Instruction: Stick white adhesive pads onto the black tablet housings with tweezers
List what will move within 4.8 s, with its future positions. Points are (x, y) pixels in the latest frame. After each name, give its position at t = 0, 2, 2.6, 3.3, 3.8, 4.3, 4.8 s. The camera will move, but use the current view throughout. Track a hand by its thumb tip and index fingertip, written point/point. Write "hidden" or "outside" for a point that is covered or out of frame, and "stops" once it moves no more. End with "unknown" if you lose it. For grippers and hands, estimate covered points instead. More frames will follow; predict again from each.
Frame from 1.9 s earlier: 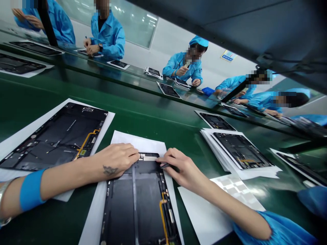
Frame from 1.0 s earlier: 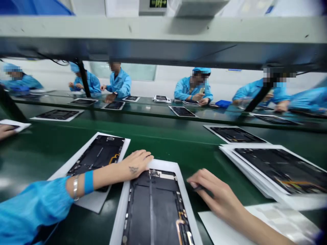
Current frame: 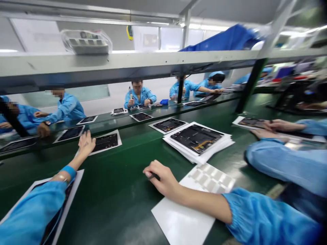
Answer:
black tablet housing on white paper: (169, 125) (120, 210) (115, 217) (115, 217) (115, 217) (115, 217) outside
black tweezers: (152, 176) (188, 161) (244, 167) (231, 185) (224, 182) (230, 169) (154, 169)
white sheet of adhesive pads: (194, 201) (194, 201) (194, 192) (185, 191) (183, 191) (184, 192) (189, 193)
white adhesive pad: hidden hidden hidden (218, 197) (215, 197) (209, 183) (141, 189)
right hand: (148, 172)/(145, 177) (163, 174)/(152, 178) (235, 169)/(224, 163) (222, 183)/(222, 192) (214, 179)/(218, 191) (222, 166)/(219, 174) (145, 170)/(150, 177)

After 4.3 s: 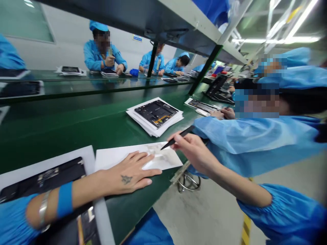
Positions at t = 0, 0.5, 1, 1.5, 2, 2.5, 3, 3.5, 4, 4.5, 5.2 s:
black tablet housing on white paper: (54, 208) (66, 242) (61, 239) stops
black tweezers: (177, 138) (102, 146) (69, 152) (72, 152) (71, 152) (71, 153) (75, 150) (70, 159) (64, 174) (65, 171) (89, 151)
white adhesive pad: (159, 152) (80, 174) (57, 181) (59, 180) (59, 180) (59, 179) (62, 178) (62, 179) (54, 184) (52, 185) (58, 182)
left hand: (152, 184)/(162, 173) (39, 183)/(47, 179) (39, 196)/(59, 183) (41, 195)/(59, 182) (42, 194)/(59, 183) (41, 195)/(57, 183) (36, 196)/(62, 180) (37, 196)/(62, 180) (43, 195)/(63, 180) (37, 197)/(61, 182) (45, 196)/(67, 180)
right hand: (172, 136)/(167, 143) (85, 150)/(98, 155) (54, 156)/(75, 161) (57, 155)/(77, 161) (56, 156)/(76, 161) (55, 156)/(78, 161) (58, 156)/(76, 161) (59, 162)/(67, 168) (52, 180)/(52, 184) (52, 179)/(53, 183) (78, 152)/(89, 156)

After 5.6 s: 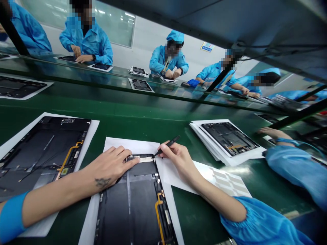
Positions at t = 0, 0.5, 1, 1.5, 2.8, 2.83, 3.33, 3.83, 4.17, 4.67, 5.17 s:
black tablet housing on white paper: (133, 203) (133, 203) (133, 203) (133, 203) (133, 203) (133, 203) (133, 203) (133, 204) (131, 187) (112, 90) (107, 95)
black tweezers: (167, 146) (173, 144) (139, 154) (140, 161) (147, 160) (147, 160) (147, 168) (172, 144) (172, 143) (175, 136) (176, 138)
white adhesive pad: (145, 159) (145, 159) (145, 159) (145, 159) (145, 159) (145, 159) (145, 159) (145, 159) (150, 152) hidden hidden
left hand: (123, 163)/(138, 159) (123, 163)/(138, 158) (123, 161)/(135, 158) (121, 165)/(132, 161) (122, 166)/(131, 163) (122, 166)/(131, 163) (123, 166)/(133, 163) (111, 156)/(136, 152) (126, 144)/(126, 145) (88, 78)/(84, 75) (92, 101)/(90, 98)
right hand: (160, 144)/(159, 152) (166, 143)/(163, 149) (143, 154)/(144, 159) (149, 158)/(146, 161) (143, 161)/(138, 164) (143, 161)/(138, 164) (146, 158)/(139, 162) (167, 144)/(159, 146) (168, 139)/(161, 140) (171, 134)/(165, 134) (170, 136)/(164, 135)

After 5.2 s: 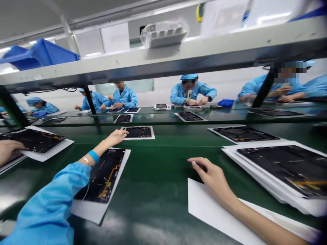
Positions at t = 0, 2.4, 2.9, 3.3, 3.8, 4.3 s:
black tablet housing on white paper: (137, 132) (99, 134) stops
black tablet housing on white paper: (241, 133) (202, 133) (157, 195) (159, 198) (161, 202) (161, 202)
black tweezers: (200, 165) hidden outside hidden outside outside
white sheet of adhesive pads: (245, 218) (245, 218) (245, 218) (245, 218) (250, 223) (251, 225)
right hand: (192, 163)/(188, 162) (186, 140)/(187, 135) outside/(187, 234) unknown

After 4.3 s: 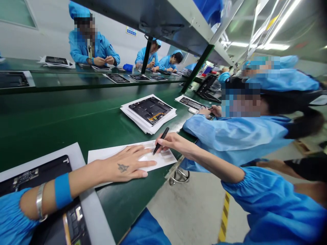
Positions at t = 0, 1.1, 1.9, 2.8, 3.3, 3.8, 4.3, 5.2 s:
black tablet housing on white paper: (49, 211) outside outside stops
black tweezers: (161, 141) (118, 137) (62, 153) (60, 154) (62, 153) (65, 154) (50, 175) (75, 153)
white adhesive pad: (153, 155) (114, 148) (76, 173) (75, 173) (76, 173) (76, 173) (70, 177) (75, 174)
left hand: (147, 176)/(155, 165) (24, 174)/(37, 172) (24, 201)/(40, 194) (22, 203)/(40, 195) (22, 203)/(43, 191) (20, 203)/(48, 186) (22, 203)/(44, 190) (20, 203)/(47, 188)
right hand: (156, 140)/(157, 146) (114, 135)/(115, 139) (45, 155)/(66, 166) (43, 157)/(66, 166) (42, 157)/(65, 164) (53, 159)/(65, 168) (37, 183)/(35, 187) (59, 157)/(70, 164)

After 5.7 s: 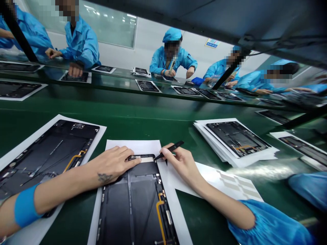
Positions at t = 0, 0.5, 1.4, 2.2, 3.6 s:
black tablet housing on white paper: (134, 203) (134, 203) (134, 203) (134, 203) (127, 95)
black tweezers: (169, 150) (142, 154) (157, 159) (147, 165) (186, 159)
left hand: (124, 162)/(140, 161) (126, 163)/(146, 160) (119, 166)/(137, 164) (122, 163)/(137, 164) (119, 87)/(115, 82)
right hand: (161, 148)/(162, 156) (147, 152)/(146, 158) (154, 160)/(149, 163) (147, 164)/(137, 162) (185, 154)/(183, 162)

